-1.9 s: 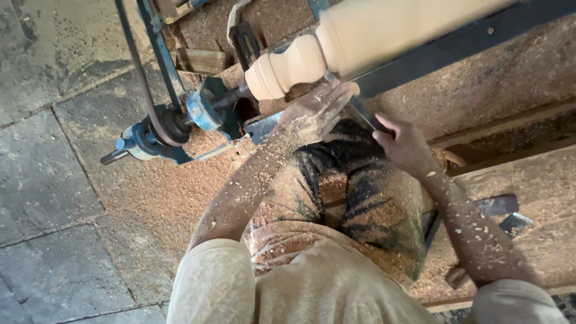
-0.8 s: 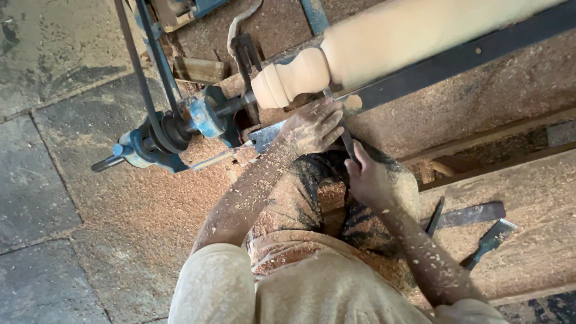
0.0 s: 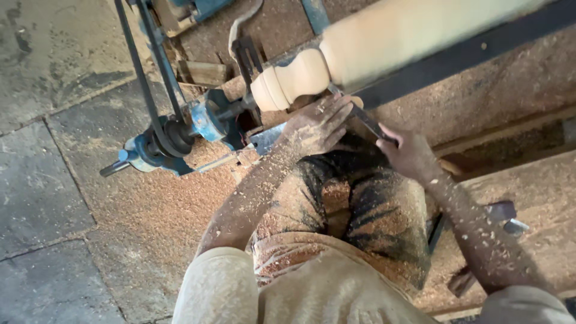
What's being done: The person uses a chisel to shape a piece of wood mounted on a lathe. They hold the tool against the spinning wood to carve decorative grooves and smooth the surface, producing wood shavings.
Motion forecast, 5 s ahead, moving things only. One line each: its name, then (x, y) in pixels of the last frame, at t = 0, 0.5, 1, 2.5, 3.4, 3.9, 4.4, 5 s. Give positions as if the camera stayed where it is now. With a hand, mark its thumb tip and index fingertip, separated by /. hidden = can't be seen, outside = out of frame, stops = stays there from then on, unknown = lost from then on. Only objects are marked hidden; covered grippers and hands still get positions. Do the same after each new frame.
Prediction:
narrow steel turning chisel: (365, 119) (346, 143) (498, 212) (553, 248) stops
wide chisel with wooden handle: (511, 229) (511, 229) (511, 229) (391, 122) (332, 161) (311, 169) (337, 167) (383, 142)
left hand: (343, 129)/(346, 112) (339, 133)/(339, 117) (293, 180)/(292, 168) (328, 130)/(341, 107) (294, 133)/(318, 111) (323, 125)/(327, 109) (292, 124)/(305, 114) (281, 157)/(313, 128)
right hand: (383, 144)/(385, 125) (346, 163)/(357, 144) (485, 246)/(495, 237) (395, 156)/(392, 135) (353, 173)/(356, 150) (331, 180)/(335, 158) (351, 177)/(356, 157) (391, 158)/(387, 142)

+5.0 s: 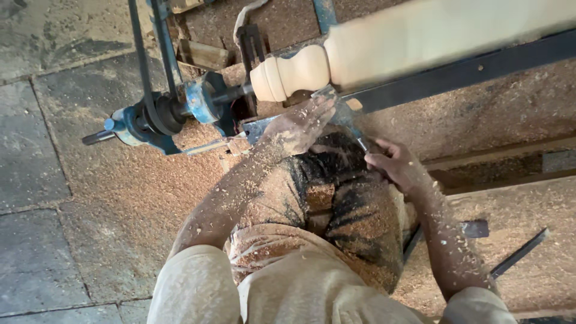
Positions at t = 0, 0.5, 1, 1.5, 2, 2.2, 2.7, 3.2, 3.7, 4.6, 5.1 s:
wide chisel with wooden handle: (353, 131) (343, 135) (333, 142) (325, 144) (315, 144) (319, 144) (332, 139) (347, 132) (344, 131) (311, 146) (497, 265)
left hand: (267, 144)/(299, 119) (267, 135)/(304, 105) (271, 121)/(280, 125) (306, 102)/(321, 96) (314, 111)/(322, 97) (269, 123)/(300, 96) (268, 140)/(307, 104) (266, 144)/(307, 100) (304, 124)/(318, 104) (299, 118)/(302, 104) (312, 59)/(311, 44)
right hand: (368, 159)/(368, 144) (352, 164)/(360, 142) (333, 168)/(342, 146) (322, 170)/(333, 151) (310, 171)/(316, 153) (315, 171)/(322, 155) (337, 170)/(344, 153) (362, 162)/(363, 147) (356, 164)/(363, 143) (310, 176)/(317, 159) (458, 269)/(470, 277)

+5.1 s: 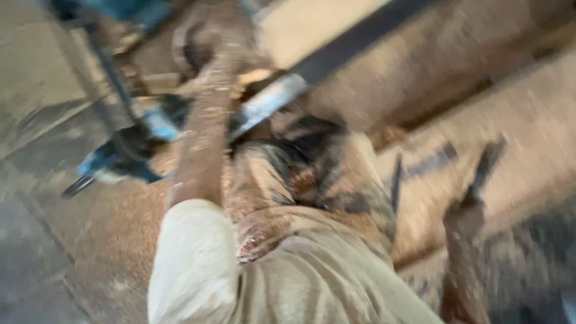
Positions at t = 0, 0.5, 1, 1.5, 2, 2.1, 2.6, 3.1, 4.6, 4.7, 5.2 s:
wide chisel with wooden handle: (480, 176) (472, 203) (474, 201) (406, 157) (310, 103) (312, 100) (305, 98) (298, 109) (309, 97) (308, 101) (301, 111)
left hand: (257, 44)/(252, 32) (251, 133)/(231, 108) (266, 159)/(253, 141) (248, 145)/(238, 130) (278, 120)/(290, 98) (280, 118)/(290, 95) (277, 115)/(283, 88) (271, 113)/(277, 95) (273, 109)/(282, 87) (272, 111)/(280, 88) (273, 108)/(276, 90)
right hand: (450, 192)/(462, 196) (394, 227)/(396, 221) (445, 222)/(453, 219) (389, 191)/(391, 176) (332, 130)/(331, 113) (332, 123)/(331, 107) (326, 128)/(327, 100) (310, 144)/(316, 113) (333, 122)/(327, 96) (331, 128)/(326, 99) (313, 145)/(316, 111)

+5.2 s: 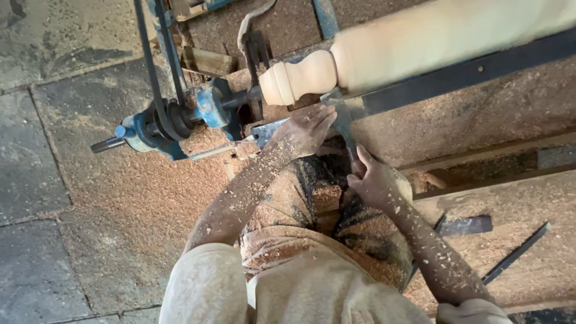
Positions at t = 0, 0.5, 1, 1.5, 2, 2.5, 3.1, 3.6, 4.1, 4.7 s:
wide chisel with wooden handle: (348, 140) (334, 141) (404, 173) (466, 283) (479, 272) stops
dark flat steel chisel: (439, 225) (439, 225) (439, 225) (439, 225) outside (345, 188) (342, 162) (341, 160) (343, 160) (339, 167)
left hand: (323, 129)/(332, 113) (322, 127)/(322, 121) (307, 70)/(301, 55) (296, 117)/(283, 76) (371, 252)/(385, 234) (354, 197)/(346, 208) (329, 139)/(344, 122) (331, 134)/(340, 117) (326, 127)/(334, 115) (326, 132)/(347, 118)
right hand: (352, 179)/(363, 145) (331, 180)/(349, 150) (390, 213)/(402, 189) (420, 287)/(442, 289) (409, 295)/(405, 296) (347, 213)/(342, 215) (347, 191)/(348, 170) (351, 188)/(352, 167) (359, 185)/(356, 160) (338, 190)/(343, 169)

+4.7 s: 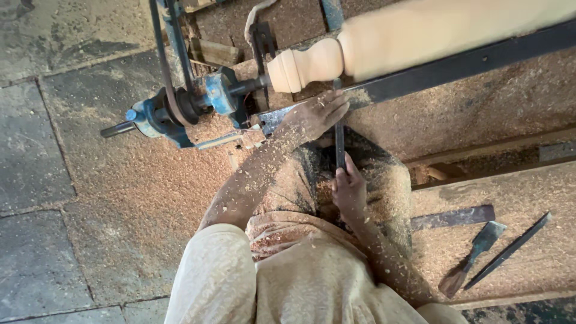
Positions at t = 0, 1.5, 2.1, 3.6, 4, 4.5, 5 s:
dark flat steel chisel: (339, 142) (346, 139) (348, 139) (342, 138) (343, 138) (343, 136) (350, 134)
left hand: (328, 117)/(348, 103) (334, 108)/(343, 99) (336, 107)/(334, 93) (326, 110)/(335, 101) (323, 113)/(334, 100) (324, 111)/(331, 96) (327, 120)/(333, 101)
right hand: (338, 172)/(343, 153) (353, 167)/(352, 146) (359, 163)/(359, 145) (350, 166)/(353, 145) (350, 164)/(352, 143) (353, 162)/(354, 141) (365, 156)/(362, 138)

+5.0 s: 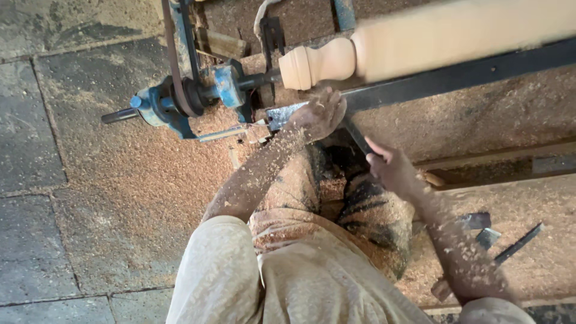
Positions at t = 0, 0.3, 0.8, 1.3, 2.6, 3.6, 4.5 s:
dark flat steel chisel: (356, 136) (348, 144) (343, 144) (342, 143) (335, 141) stops
left hand: (333, 119)/(341, 101) (323, 119)/(337, 106) (318, 119)/(333, 104) (301, 95)/(318, 94) (284, 133)/(317, 94) (310, 110)/(325, 97) (312, 116)/(328, 100)
right hand: (371, 159)/(368, 140) (362, 170)/(362, 149) (355, 169)/(355, 150) (352, 168)/(352, 149) (346, 167)/(345, 147) (345, 166)/(345, 147) (337, 168)/(340, 149)

